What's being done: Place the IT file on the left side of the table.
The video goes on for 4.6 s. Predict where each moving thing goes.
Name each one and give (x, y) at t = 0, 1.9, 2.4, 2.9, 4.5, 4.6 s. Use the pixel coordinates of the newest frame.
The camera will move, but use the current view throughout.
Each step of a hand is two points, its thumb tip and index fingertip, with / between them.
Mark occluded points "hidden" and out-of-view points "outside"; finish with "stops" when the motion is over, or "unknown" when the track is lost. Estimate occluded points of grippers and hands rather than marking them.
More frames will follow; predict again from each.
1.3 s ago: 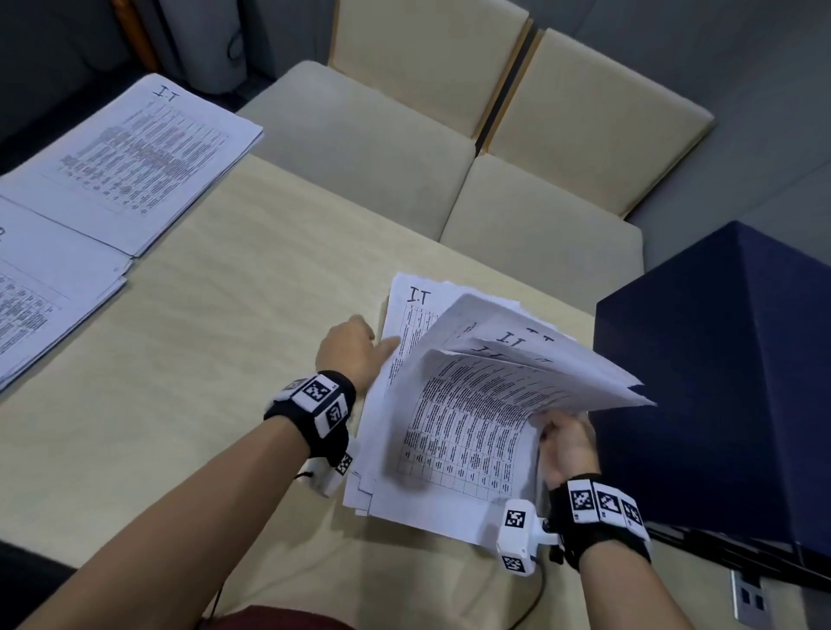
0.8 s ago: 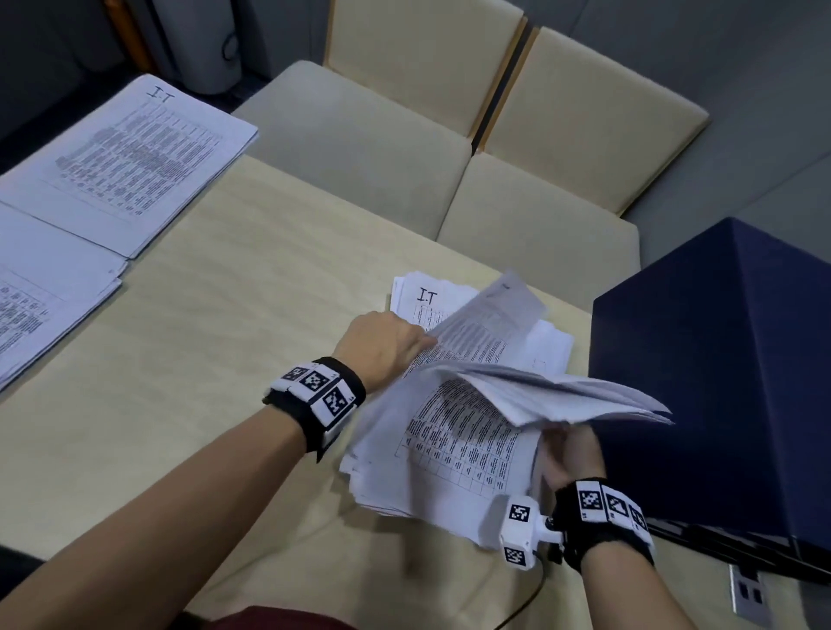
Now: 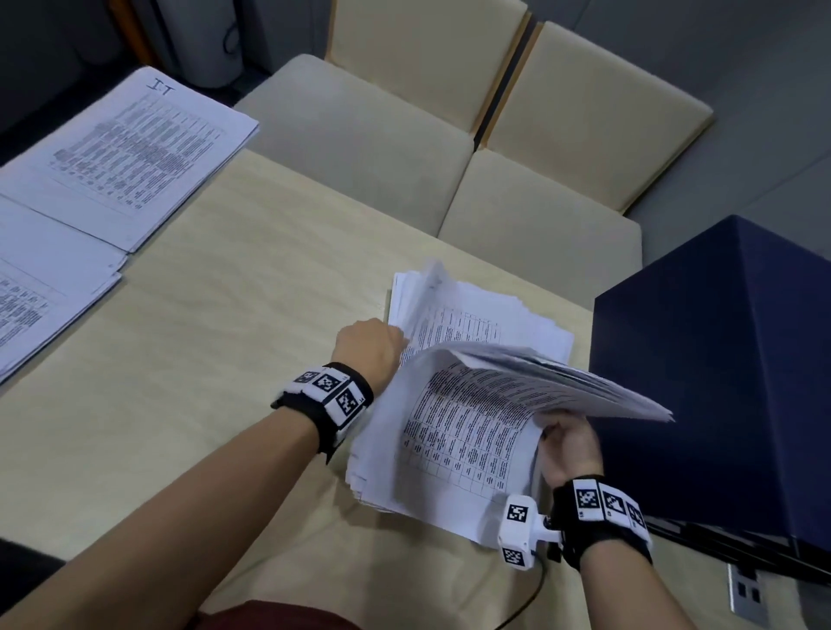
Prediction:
thick bundle of printed sheets marked I.T: (473, 405) (477, 422) (481, 418) (486, 414) (515, 429) (511, 426)
left hand: (403, 333)/(387, 347) (402, 336)/(405, 341) (395, 336)/(414, 343) (402, 343)/(401, 343) (454, 325)/(470, 340) (469, 336)/(478, 360)

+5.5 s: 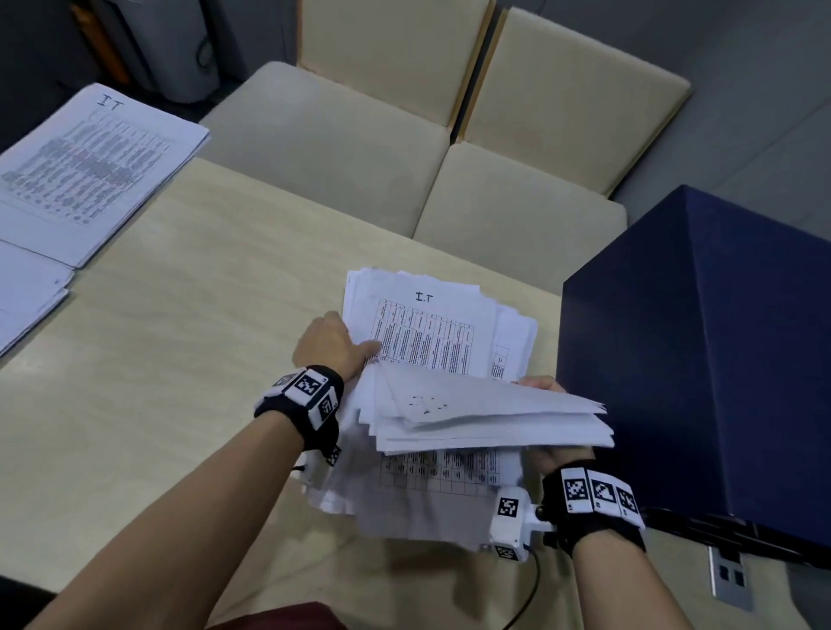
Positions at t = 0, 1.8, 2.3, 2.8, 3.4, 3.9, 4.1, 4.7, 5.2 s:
thick bundle of printed sheets marked I.T: (457, 422) (417, 417) (428, 403) (420, 412) (416, 400) (413, 407) (420, 403) (427, 390) (429, 400)
left hand: (377, 343)/(342, 339) (356, 302)/(359, 346) (347, 341)/(336, 348) (333, 369)/(373, 364) (351, 321)/(350, 335) (353, 315)/(350, 328) (364, 333)/(345, 345) (388, 314)/(363, 334) (348, 274)/(370, 305)

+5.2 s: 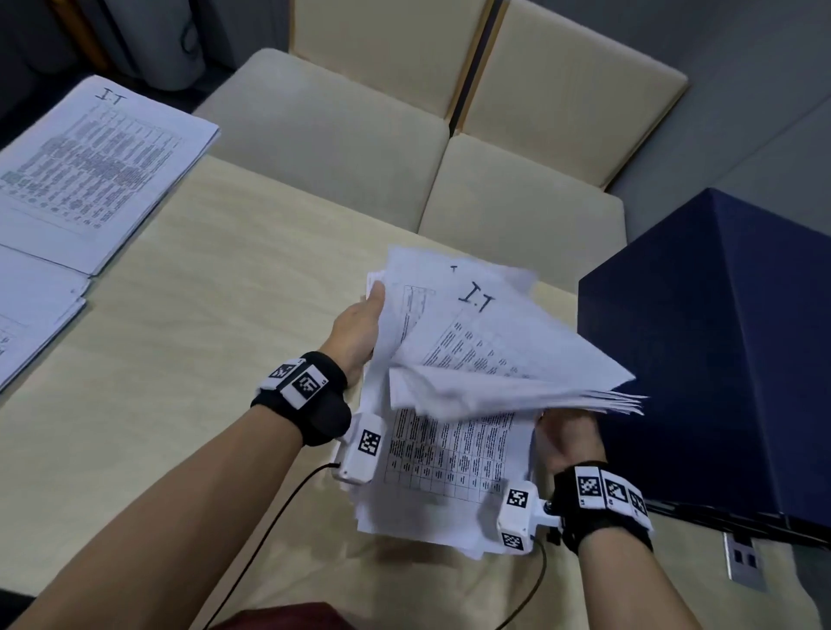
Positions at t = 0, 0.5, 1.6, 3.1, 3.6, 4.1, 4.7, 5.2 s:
thick bundle of printed sheets marked I.T: (461, 403) (458, 407) (460, 409) (472, 401) (465, 404) (466, 419) (480, 410) (584, 296)
left hand: (381, 280)/(399, 309) (399, 319)/(385, 329) (428, 305)/(431, 362) (434, 331)/(408, 330) (405, 291)/(424, 313) (398, 334)/(389, 332) (438, 382)/(436, 356) (551, 286)/(534, 240)
right hand: (550, 398)/(540, 390) (537, 386)/(535, 367) (530, 388)/(539, 377) (549, 401)/(555, 394) unknown

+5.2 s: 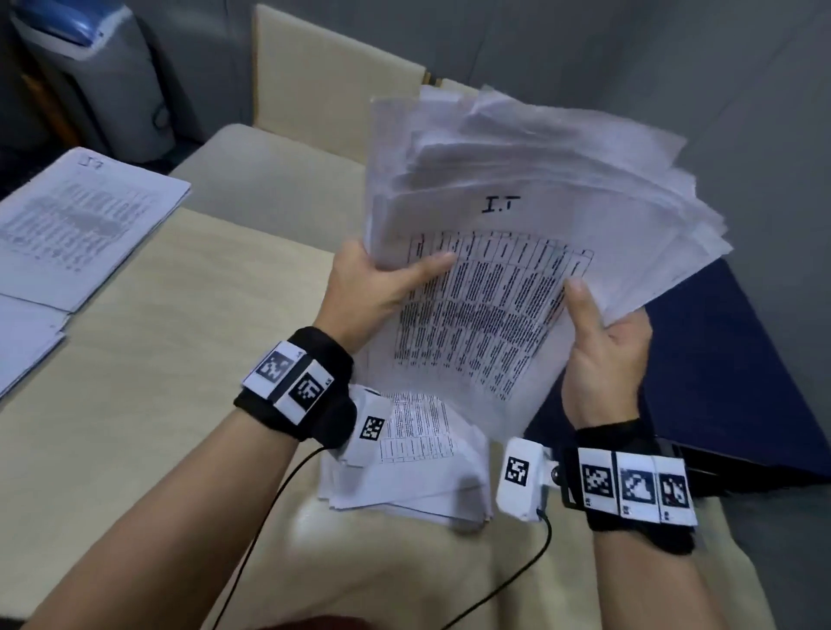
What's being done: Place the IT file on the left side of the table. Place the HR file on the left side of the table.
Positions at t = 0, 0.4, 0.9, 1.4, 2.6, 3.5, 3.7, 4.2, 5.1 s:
thick bundle of printed sheets marked I.T: (493, 286) (474, 342) (421, 270) (184, 231) (66, 224) stops
bundle of printed sheets marked H.R: (415, 426) (415, 426) (415, 426) (415, 426) (415, 426) (441, 404) (443, 402) (441, 424) (444, 411)
left hand: (447, 262)/(435, 234) (448, 293)/(420, 272) (310, 320)/(289, 302) (75, 253)/(85, 240) (248, 301)/(239, 305) (340, 367)/(332, 394) (349, 370)/(328, 384) (351, 368)/(341, 376) (372, 339)/(385, 372)
right hand: (573, 281)/(582, 265) (529, 339)/(537, 314) (460, 277)/(469, 259) (285, 271)/(285, 275) (398, 352)/(396, 349) (500, 415)/(495, 404) (485, 408)/(492, 393) (496, 433)/(499, 424) (487, 420)/(476, 384)

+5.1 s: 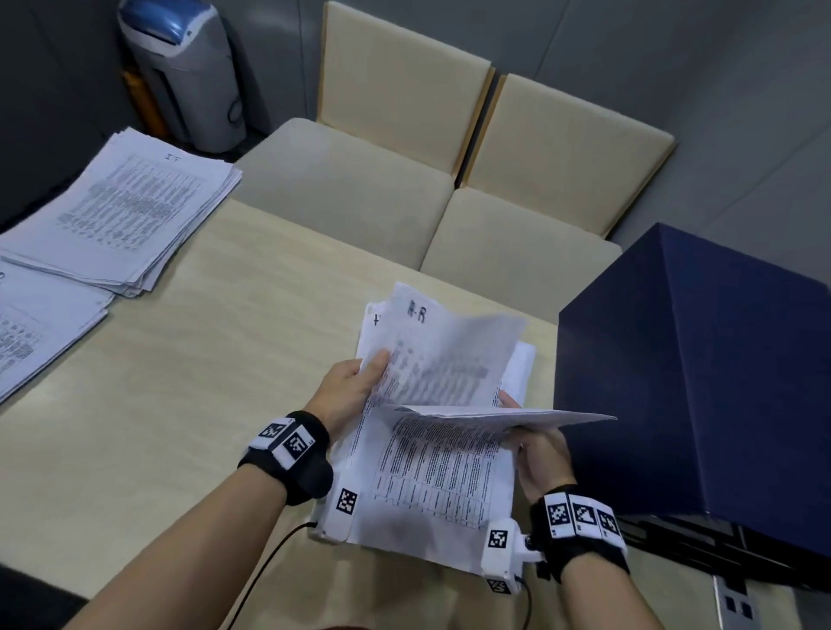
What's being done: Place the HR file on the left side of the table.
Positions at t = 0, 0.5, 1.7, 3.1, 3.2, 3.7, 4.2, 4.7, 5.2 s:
bundle of printed sheets marked H.R: (444, 442) (454, 445) (452, 456) (581, 308) (597, 302) (548, 317) (505, 319) (277, 313) (17, 372)
thin bundle of printed sheets marked IT: hidden hidden (439, 384) (404, 303) (418, 281) (413, 408) stops
left hand: (384, 348)/(397, 384) (373, 376)/(351, 390) (368, 381)/(358, 383) (375, 283)/(370, 291) (386, 268)/(382, 275) (384, 372)/(360, 315) (395, 358)/(389, 355) (117, 340)/(129, 334) outside
right hand: (505, 449)/(498, 407) (513, 445)/(519, 430) (523, 426)/(524, 422) (617, 387)/(636, 383) (640, 386)/(658, 375) (591, 383)/(610, 377) (501, 358)/(506, 390) (303, 328)/(302, 342) (254, 433)/(251, 433)

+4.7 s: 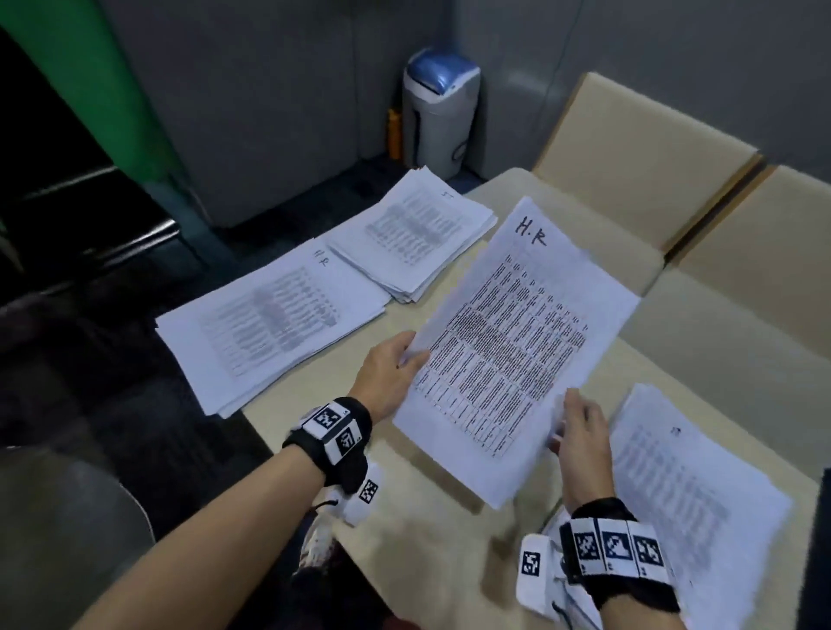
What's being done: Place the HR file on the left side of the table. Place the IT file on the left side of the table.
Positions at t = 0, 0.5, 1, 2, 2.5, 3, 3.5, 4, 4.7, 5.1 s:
bundle of printed sheets marked H.R: (506, 353) (270, 316) (372, 311) stops
thin bundle of printed sheets marked IT: (675, 494) (675, 494) (675, 494) (693, 534) (693, 547) (686, 580) (693, 576) (696, 603) (692, 568) (685, 566)
left hand: (430, 348)/(425, 342) (219, 304)/(217, 294) (378, 322)/(372, 311) (610, 455)/(589, 446) (605, 443)/(575, 439) (607, 469)/(599, 443) (623, 485)/(631, 472) (606, 465)/(586, 467) (604, 451)/(601, 438) (609, 433)/(582, 438)
right hand: (572, 391)/(555, 399) (466, 456)/(465, 455) (545, 452)/(541, 455) (778, 601)/(756, 599) (772, 598)/(750, 616) outside (746, 606)/(754, 579) outside/(759, 623) (762, 609)/(781, 605) (753, 600)/(760, 586)

